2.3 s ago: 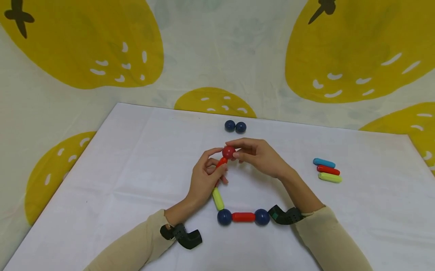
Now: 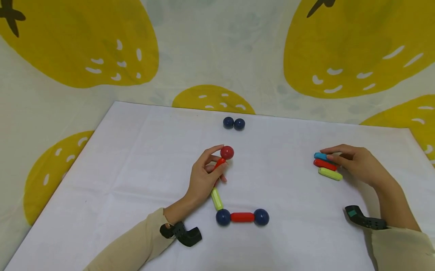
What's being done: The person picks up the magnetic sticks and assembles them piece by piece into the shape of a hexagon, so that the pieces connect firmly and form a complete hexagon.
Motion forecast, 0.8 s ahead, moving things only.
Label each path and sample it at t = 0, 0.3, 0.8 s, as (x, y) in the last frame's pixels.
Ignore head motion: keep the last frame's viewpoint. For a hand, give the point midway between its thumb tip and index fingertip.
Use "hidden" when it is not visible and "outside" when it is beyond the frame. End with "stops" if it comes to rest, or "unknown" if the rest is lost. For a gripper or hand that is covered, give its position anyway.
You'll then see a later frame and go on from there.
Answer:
light blue magnetic stick: (324, 157) (324, 155) (314, 146)
right hand: (333, 156) (333, 153) (323, 145)

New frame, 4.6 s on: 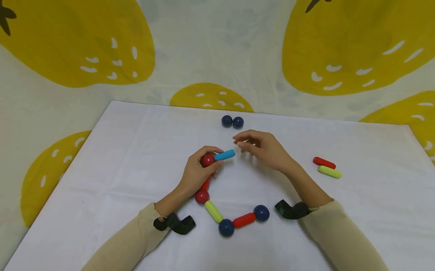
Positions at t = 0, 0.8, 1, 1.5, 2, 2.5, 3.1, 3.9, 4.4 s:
dark blue magnetic ball: (238, 123) (238, 123) (241, 127) (246, 136) (243, 146) (240, 150) (237, 151) stops
right hand: (241, 142) (240, 125) (242, 127) (249, 134) (248, 145) (245, 149) (242, 150) (241, 140) (236, 125)

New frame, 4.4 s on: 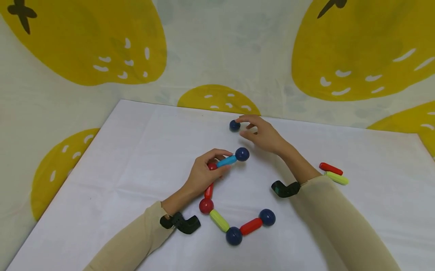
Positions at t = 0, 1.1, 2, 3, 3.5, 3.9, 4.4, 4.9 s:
red magnetic stick: (331, 169) (331, 169) (329, 166) (330, 164) (320, 152) (287, 153) (267, 155) (262, 157)
right hand: (243, 127) (283, 131) (334, 164) (338, 164) (324, 155) (290, 155) (268, 158) (264, 159)

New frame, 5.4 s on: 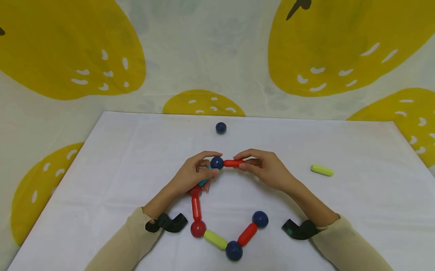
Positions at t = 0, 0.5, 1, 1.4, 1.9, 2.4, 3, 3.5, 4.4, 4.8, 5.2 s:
magnetic stick-and-ball assembly: (215, 239) (218, 245) (219, 247) stops
light blue magnetic stick: (205, 179) (202, 184) (200, 185) (196, 186) stops
red magnetic stick: (234, 163) (229, 165) (225, 166) (221, 163) (221, 164) (222, 167) (222, 168) stops
dark blue magnetic ball: (217, 163) (212, 165) (208, 166) stops
dark blue magnetic ball: (221, 128) (221, 128) (221, 128) (221, 128) (221, 128) (221, 128) (225, 131) (233, 136) (243, 168) (240, 170) (239, 171)
right hand: (242, 165) (239, 165) (236, 167) (238, 161) (236, 132) (225, 129) (225, 132) (234, 138) (245, 171) (241, 173) (241, 175)

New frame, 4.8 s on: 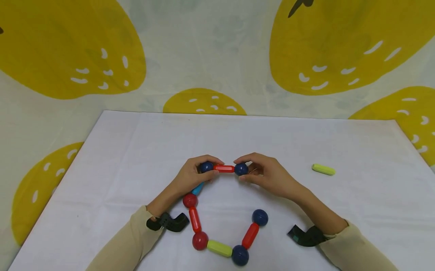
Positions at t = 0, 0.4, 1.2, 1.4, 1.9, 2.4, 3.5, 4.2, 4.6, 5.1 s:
lime green magnetic stick: (324, 169) (324, 169) (324, 169) (324, 169) (324, 169) (323, 170) (275, 187) (254, 191) (253, 195) (251, 199)
dark blue magnetic ball: (241, 169) (241, 170) (241, 172) (241, 173) (242, 175) (242, 176) (242, 177) (242, 178) (242, 179) (242, 182)
right hand: (243, 173) (242, 174) (289, 163) (311, 163) (331, 170) (329, 170) (280, 187) (260, 189) (258, 191) (257, 194)

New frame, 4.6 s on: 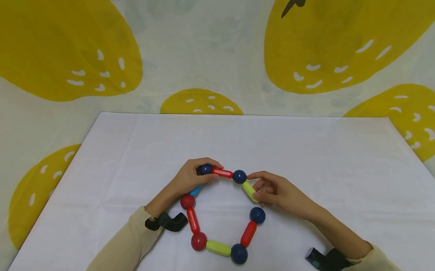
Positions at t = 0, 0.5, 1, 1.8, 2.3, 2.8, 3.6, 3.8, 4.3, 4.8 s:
magnetic stick-and-ball assembly: (218, 248) (218, 247) (219, 249) (234, 234) (242, 226) (242, 214) (244, 206) (245, 206) (239, 204) (236, 202)
light blue magnetic stick: (196, 190) (195, 191) (196, 191) (207, 176) (213, 170) (219, 160) (221, 158) (221, 159) (217, 159) (215, 159)
red magnetic stick: (222, 173) (222, 175) (223, 176) (229, 166) (235, 159) (241, 151) stops
lime green magnetic stick: (250, 192) (249, 196) (248, 198) (255, 184) (261, 176) (265, 169) (265, 164) stops
dark blue magnetic ball: (206, 169) (206, 171) (207, 171) (212, 163) (219, 157) (225, 149) stops
dark blue magnetic ball: (239, 177) (239, 179) (240, 181) (246, 169) (252, 161) (258, 154) (257, 152) (257, 152) (255, 152) (254, 151)
left hand: (224, 173) (225, 174) (225, 174) (223, 165) (226, 162) (230, 153) (232, 180) (226, 194) (220, 191) (218, 189)
right hand: (256, 188) (255, 192) (253, 194) (262, 180) (268, 173) (272, 166) (274, 183) (276, 191) (272, 189) (270, 189)

